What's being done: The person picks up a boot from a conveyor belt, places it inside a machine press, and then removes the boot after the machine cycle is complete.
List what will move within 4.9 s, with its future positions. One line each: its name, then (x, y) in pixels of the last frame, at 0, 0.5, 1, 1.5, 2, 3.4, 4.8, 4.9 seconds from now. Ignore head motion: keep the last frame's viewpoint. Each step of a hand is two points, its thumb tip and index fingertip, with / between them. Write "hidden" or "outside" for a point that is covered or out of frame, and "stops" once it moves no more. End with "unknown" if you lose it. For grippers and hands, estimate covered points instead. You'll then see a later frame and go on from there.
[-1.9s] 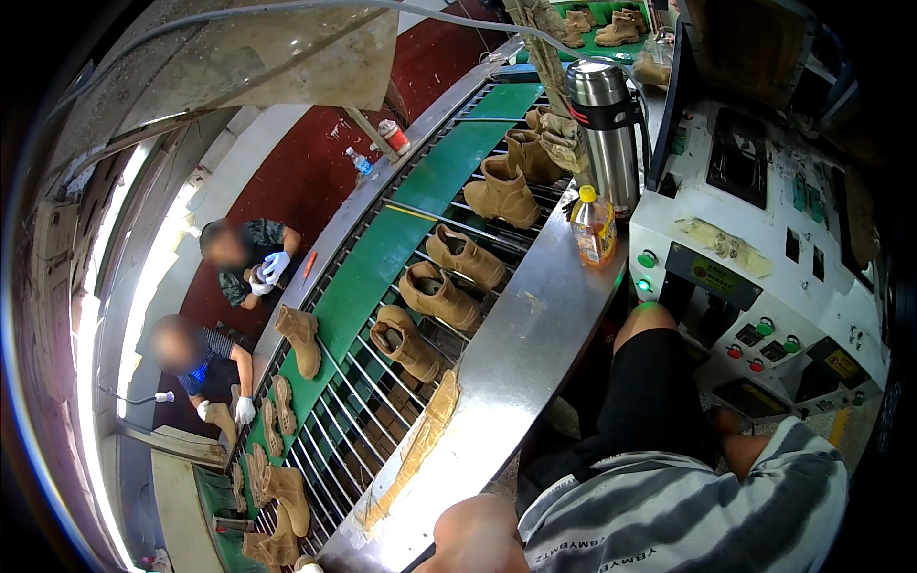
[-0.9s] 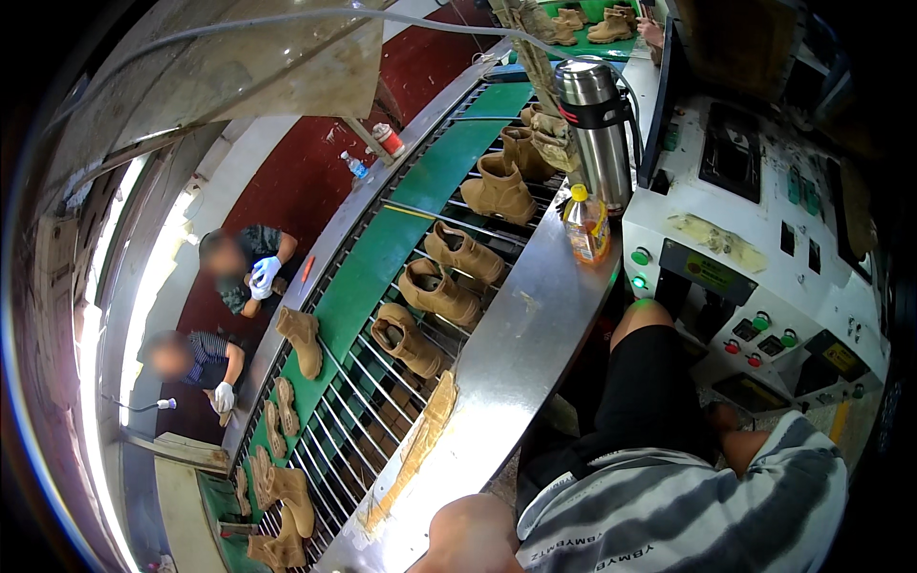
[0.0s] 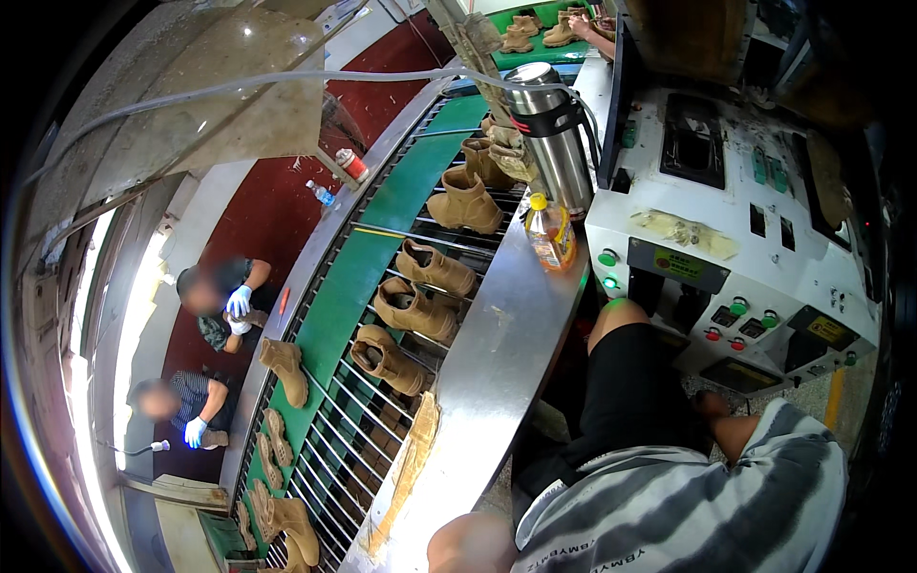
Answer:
tan suede boot: (284, 370) (284, 370) (284, 370) (284, 370) (287, 367) (560, 389) (693, 126) (691, 127)
left hand: outside outside outside (331, 395)/(344, 393) (291, 396)/(301, 408) (481, 358)/(491, 350) (499, 387)/(502, 391) (498, 387)/(501, 391)
right hand: (693, 401)/(698, 404) (693, 401)/(699, 404) (697, 393)/(702, 394) (563, 375)/(567, 378) (492, 397)/(494, 396) (612, 364)/(568, 383) (680, 120)/(713, 97) (679, 120)/(710, 99)

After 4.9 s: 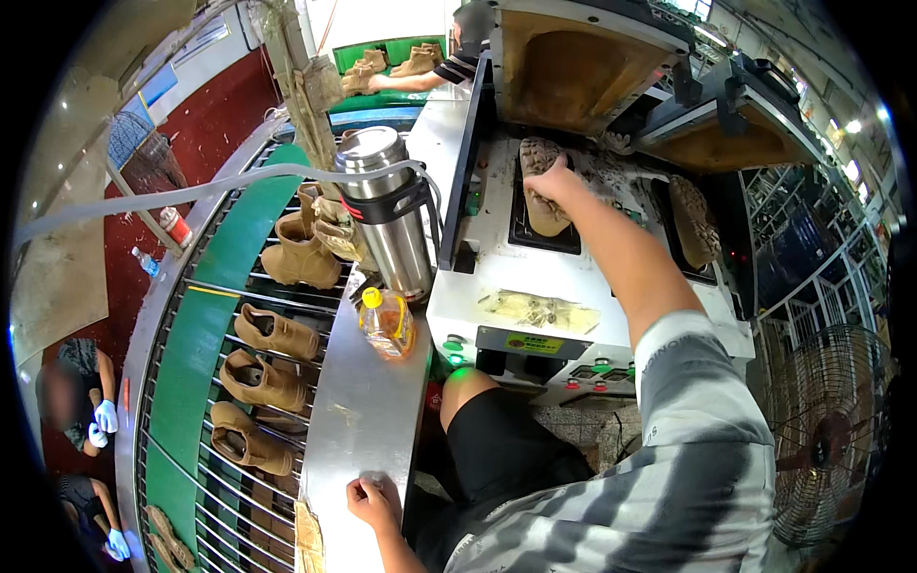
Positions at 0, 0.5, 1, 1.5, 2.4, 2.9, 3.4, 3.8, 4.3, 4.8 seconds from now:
tan suede boot: (693, 221) (693, 221) (686, 208) (699, 214) (323, 505) (242, 478) (247, 461) stops
tan suede boot: hidden (233, 554) (233, 554) (233, 554) (233, 554) (233, 554) (233, 554) (241, 561) (257, 568) (417, 525)
left hand: (363, 480)/(368, 482) (404, 432)/(402, 425) (439, 389)/(445, 379) (377, 461)/(381, 457) (335, 572)/(319, 516) (255, 481)/(238, 483) (199, 547)/(197, 548) (225, 567)/outside (243, 560)/(243, 565) outside/(351, 572)
right hand: (530, 181)/(567, 156) (525, 205)/(551, 185) (673, 229)/(694, 210) (702, 226)/(729, 200) (468, 548)/(431, 512) (454, 485)/(456, 479) (457, 489)/(460, 487) (449, 495)/(453, 493) (451, 502)/(452, 500) (462, 540)/(420, 490)

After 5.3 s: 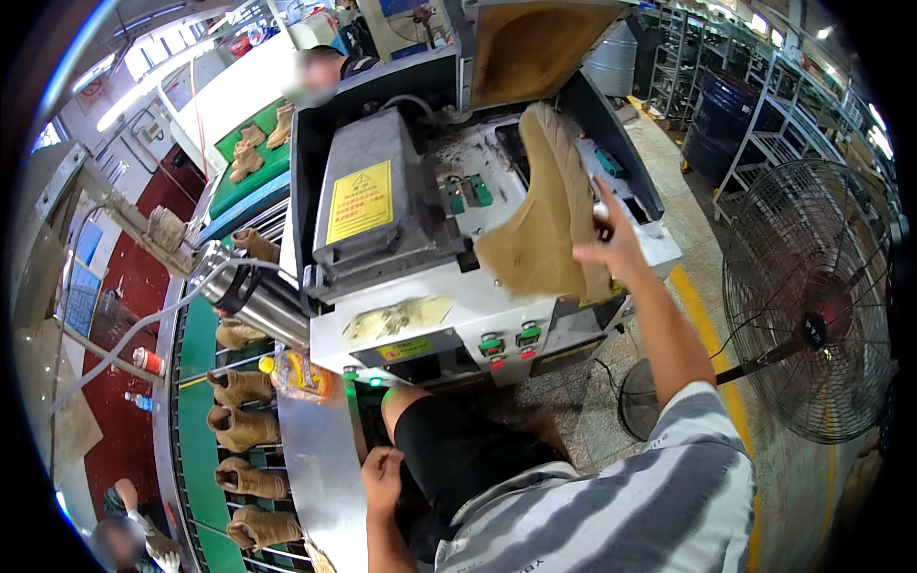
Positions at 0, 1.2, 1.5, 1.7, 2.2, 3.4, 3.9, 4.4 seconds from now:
tan suede boot: hidden hidden hidden hidden hidden (365, 193) (341, 308) outside
tan suede boot: (547, 222) (543, 150) (542, 151) (544, 150) (545, 151) hidden hidden hidden
left hand: (395, 453)/(398, 456) (427, 434)/(424, 440) (426, 434)/(423, 440) (466, 413)/(461, 416) (538, 347)/(538, 346) (350, 530)/(358, 532) (343, 488)/(342, 475) outside
right hand: (577, 254)/(591, 187) (542, 169)/(547, 148) (544, 176)/(548, 150) (578, 190)/(585, 176) (667, 298)/(653, 301) (364, 208)/(386, 158) (353, 362)/(359, 323) (409, 400)/(398, 391)

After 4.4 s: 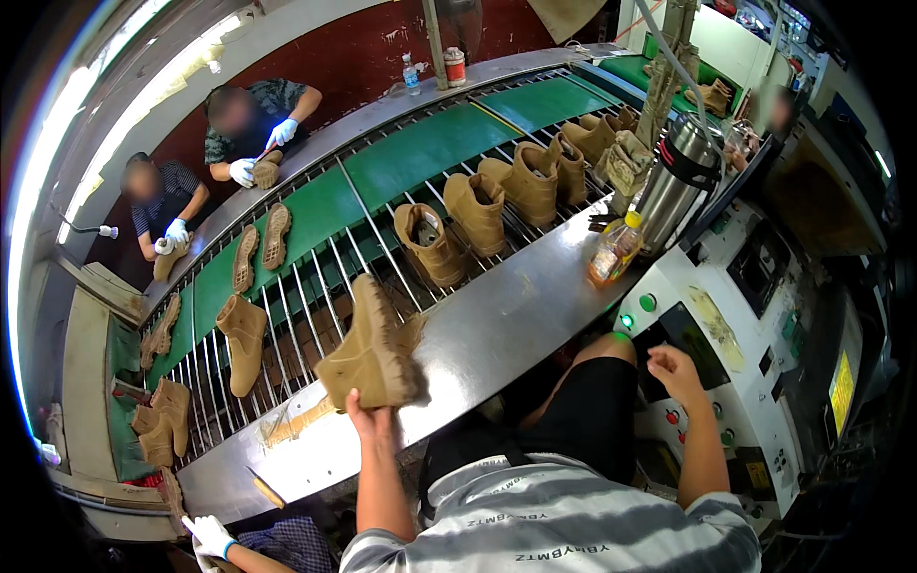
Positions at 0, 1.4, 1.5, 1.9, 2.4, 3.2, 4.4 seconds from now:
tan suede boot: (370, 351) (361, 277) stops
left hand: (353, 388)/(358, 369) (441, 422)/(444, 414) (386, 477)/(385, 470) (214, 566)/(205, 560) (185, 545)/(184, 545) (163, 560)/(149, 555) outside
right hand: (649, 370)/(649, 355) (622, 457)/(623, 459) (621, 456)/(622, 458) (620, 455)/(621, 459) stops

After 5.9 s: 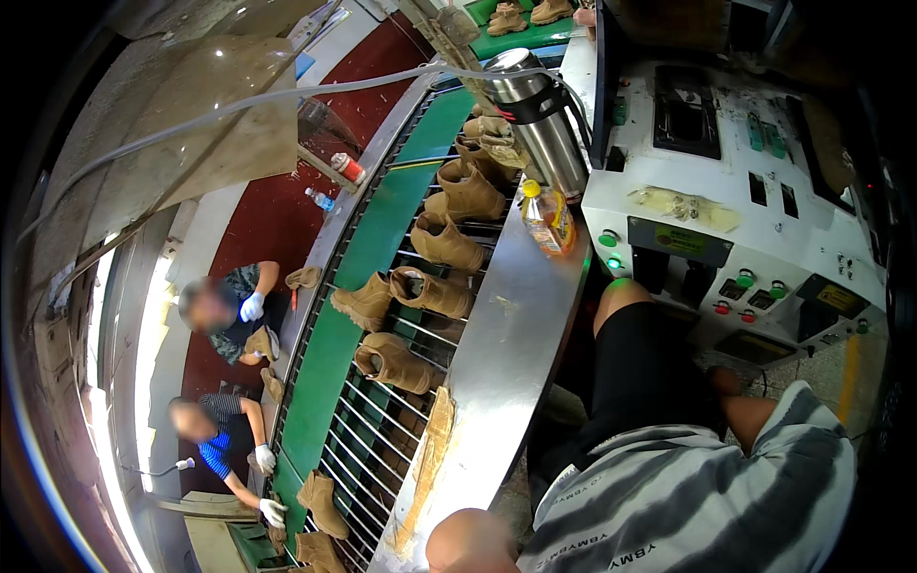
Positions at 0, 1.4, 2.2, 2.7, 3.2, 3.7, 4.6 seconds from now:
tan suede boot: (364, 302) (364, 302) (365, 287) (332, 282) (471, 341) (666, 222) (696, 102)
left hand: outside (383, 354)/(396, 357) (395, 264)/(384, 269) (303, 287)/(310, 287) (407, 341)/(423, 339) (514, 349)/(515, 370) (508, 375)/(509, 391)
right hand: (705, 376)/(711, 379) (692, 344)/(694, 345) (519, 322)/(523, 320) (519, 323)/(521, 321) (515, 317)/(476, 334) (711, 221)/(679, 195) (677, 90)/(702, 77)

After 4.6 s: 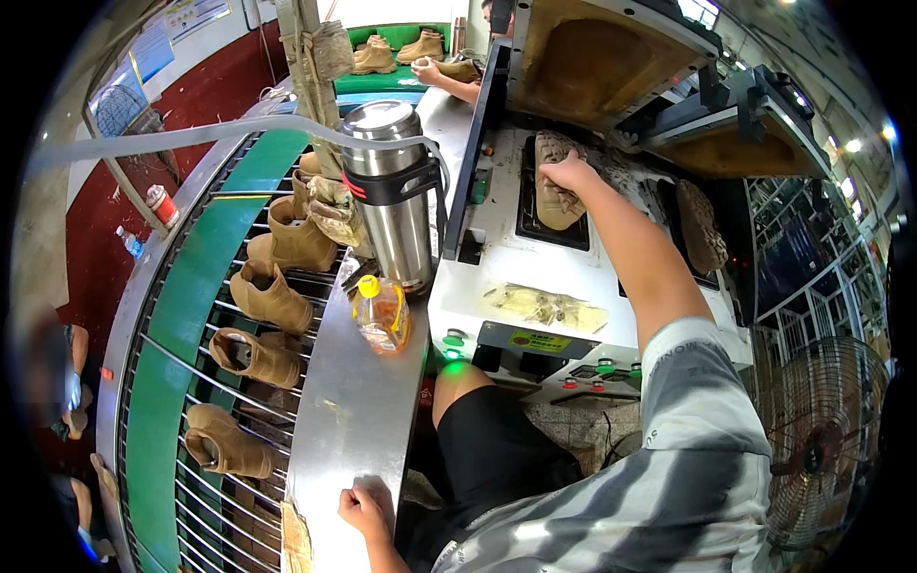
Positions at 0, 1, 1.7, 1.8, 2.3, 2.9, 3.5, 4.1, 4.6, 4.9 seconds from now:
tan suede boot: (699, 225) (699, 225) (702, 230) (701, 229) (749, 303) (284, 538) (215, 470) stops
tan suede boot: (557, 182) (750, 252) hidden hidden hidden hidden hidden hidden hidden hidden
left hand: (355, 487)/(362, 503) (355, 421)/(359, 415) (365, 431)/(367, 435) (365, 432)/(367, 436) (406, 430)/(403, 426) outside/(277, 553) (252, 481)/(229, 484) outside unknown
right hand: (543, 169)/(571, 156) (755, 510)/(755, 513) (695, 235)/(712, 209) (701, 228)/(717, 200) (711, 310)/(722, 302) (477, 530)/(457, 512) (439, 518)/(430, 513) (443, 479)/(444, 477) (395, 510)/(383, 509) (411, 545)/outside

